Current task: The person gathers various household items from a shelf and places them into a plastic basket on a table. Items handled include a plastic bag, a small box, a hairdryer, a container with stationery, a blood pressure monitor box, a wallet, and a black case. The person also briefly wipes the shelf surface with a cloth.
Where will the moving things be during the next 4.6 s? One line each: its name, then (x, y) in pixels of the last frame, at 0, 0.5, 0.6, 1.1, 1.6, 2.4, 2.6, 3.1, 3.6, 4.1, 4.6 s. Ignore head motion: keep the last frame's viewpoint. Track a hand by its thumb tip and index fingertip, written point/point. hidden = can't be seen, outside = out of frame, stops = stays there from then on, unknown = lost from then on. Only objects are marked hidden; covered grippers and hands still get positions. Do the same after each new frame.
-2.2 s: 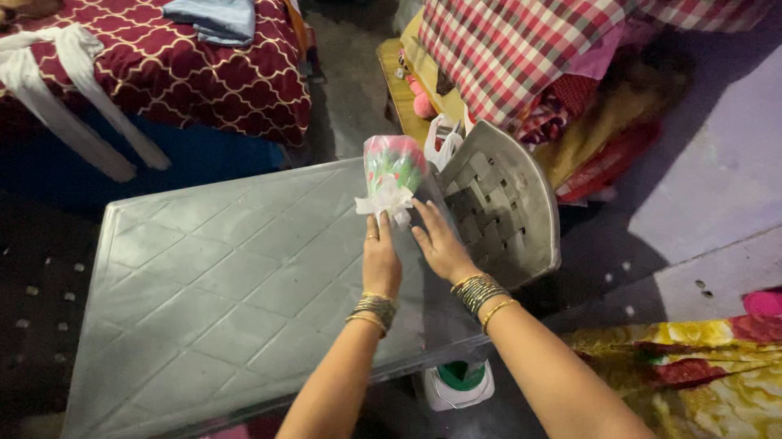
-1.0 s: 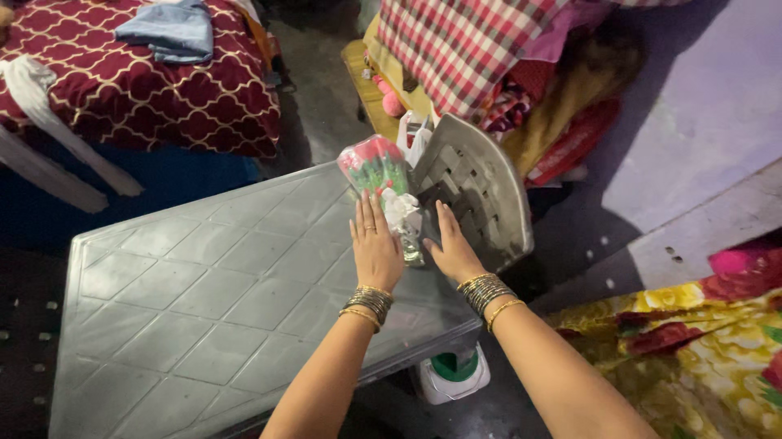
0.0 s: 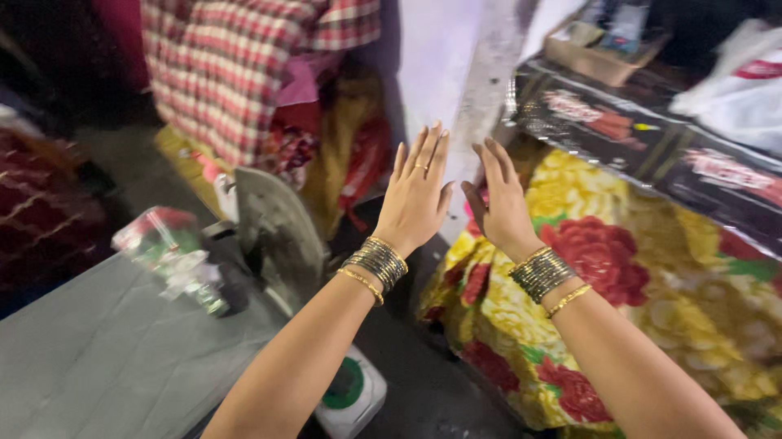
white plastic bag with red print: hidden outside outside outside outside outside outside outside (635, 78) (293, 179) outside
left hand: (450, 185)/(444, 133) (678, 181)/(700, 121) (708, 178)/(726, 121) (756, 161)/(766, 88) (751, 147)/outside (737, 124)/outside (744, 121)/outside (720, 116)/outside (549, 98)/(584, 63) (272, 192)/(274, 153) outside
right hand: (465, 184)/(478, 143) (762, 169)/outside outside outside outside outside outside outside (675, 129)/(708, 75) (378, 154)/(382, 141) (128, 277)/(111, 265)

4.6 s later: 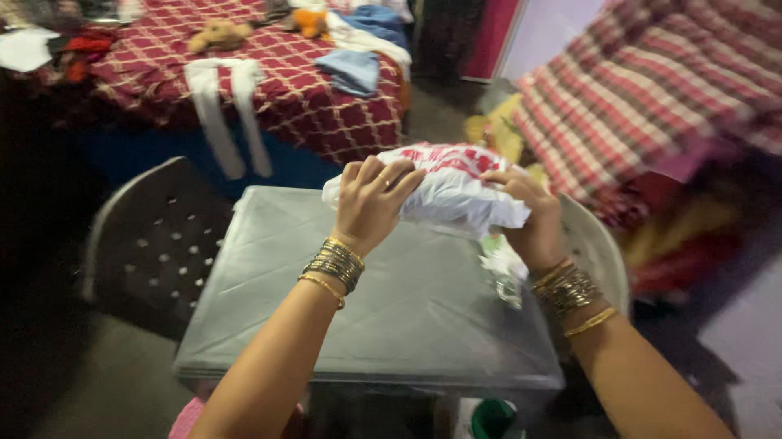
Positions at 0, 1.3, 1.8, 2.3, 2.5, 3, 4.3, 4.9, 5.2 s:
white plastic bag with red print: (437, 185) (299, 228) (299, 218) (275, 202) stops
left hand: (405, 189)/(423, 171) (284, 278)/(292, 264) (267, 286)/(283, 250) (288, 240)/(298, 212) (315, 225)/(315, 199) (402, 191)/(406, 155) outside outside outside
right hand: (487, 205)/(490, 191) (349, 264)/(336, 256) (353, 281)/(329, 247) (341, 262)/(339, 227) (362, 238)/(359, 215) (433, 221)/(442, 192) outside outside outside

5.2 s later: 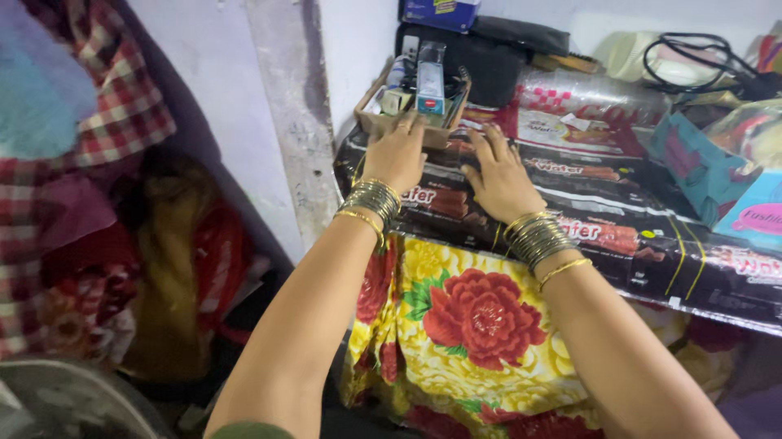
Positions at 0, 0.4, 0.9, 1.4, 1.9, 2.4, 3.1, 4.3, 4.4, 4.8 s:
small beige basket of toiletries: (413, 100) (422, 109) (416, 135) (427, 180) (390, 256) outside outside outside outside outside
left hand: (421, 155)/(418, 118) (417, 140)/(430, 117) (402, 166)/(412, 147) (409, 226)/(420, 200) (373, 332)/(384, 304) outside outside outside outside outside
right hand: (466, 169)/(475, 130) (471, 166)/(484, 130) (497, 166)/(492, 131) (487, 170)/(496, 160) (443, 239)/(445, 245) (201, 382)/(204, 369) outside outside outside outside

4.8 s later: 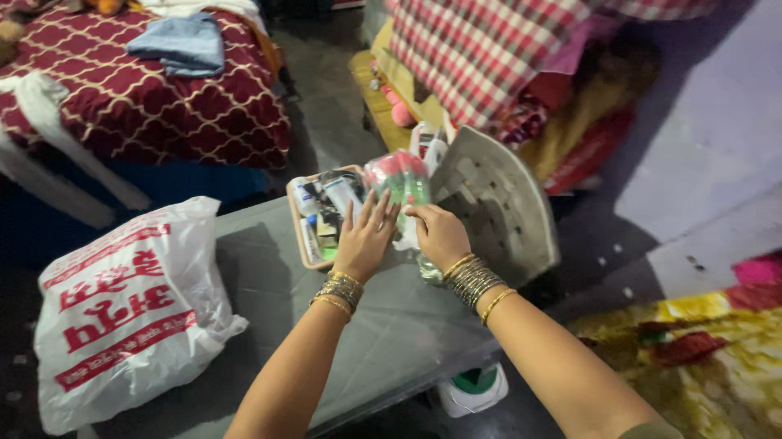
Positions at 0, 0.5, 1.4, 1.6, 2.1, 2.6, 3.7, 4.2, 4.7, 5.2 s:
left hand: (393, 228)/(396, 201) (558, 217)/(588, 180) outside outside unknown
right hand: (418, 219)/(410, 212) (600, 222)/(603, 200) outside outside unknown

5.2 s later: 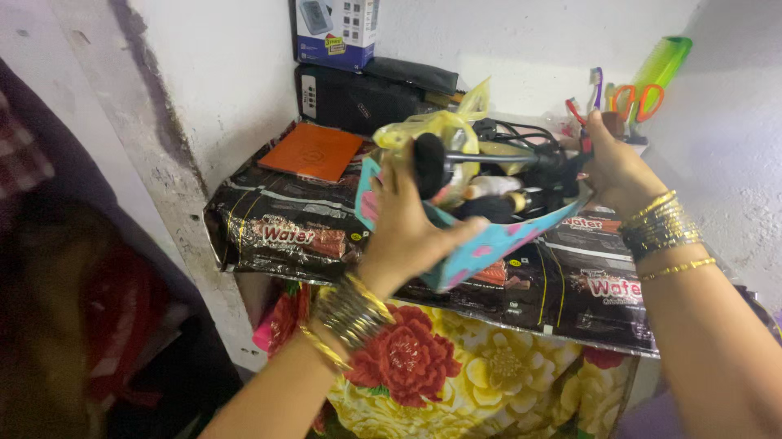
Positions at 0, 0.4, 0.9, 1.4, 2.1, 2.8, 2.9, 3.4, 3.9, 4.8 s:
turquoise cardboard box of household items: (477, 195) (446, 203) (441, 205) (433, 202) (420, 206) (362, 239) (342, 258) outside outside hidden
left hand: (485, 223)/(412, 141) (348, 171)/(350, 149) (341, 175)/(349, 177) (339, 176)/(343, 173) (352, 181)/(326, 192) (254, 230)/(253, 231) (216, 255)/(218, 259) outside outside unknown
right hand: (594, 112)/(564, 143) (567, 161)/(560, 156) (653, 123)/(637, 118) (552, 159)/(543, 152) (519, 195)/(509, 183) (493, 216)/(478, 180) (470, 216)/(454, 188) (315, 313)/(307, 289) outside outside

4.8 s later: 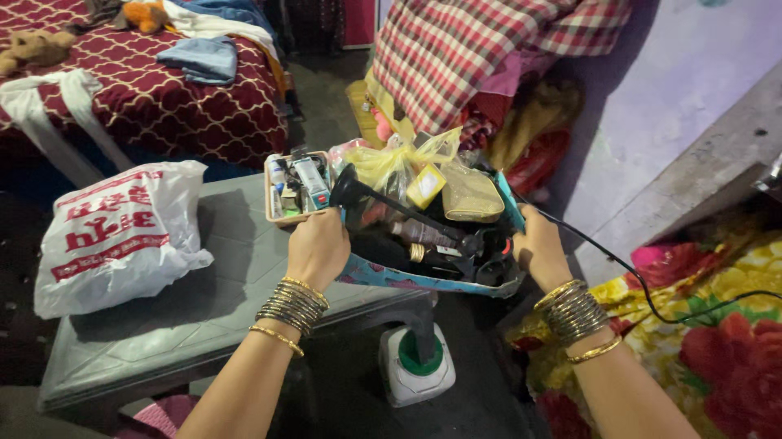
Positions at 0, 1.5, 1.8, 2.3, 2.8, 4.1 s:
turquoise cardboard box of household items: (425, 226) (352, 239) (347, 240) stops
left hand: (342, 224)/(336, 230) (302, 266)/(300, 273) (296, 268)/(291, 269) (345, 214)/(333, 188) (576, 251)/(599, 237) outside
right hand: (518, 230)/(517, 208) (425, 246)/(427, 228) (418, 243)/(422, 229) (447, 232)/(444, 228) (664, 250)/(660, 240) outside

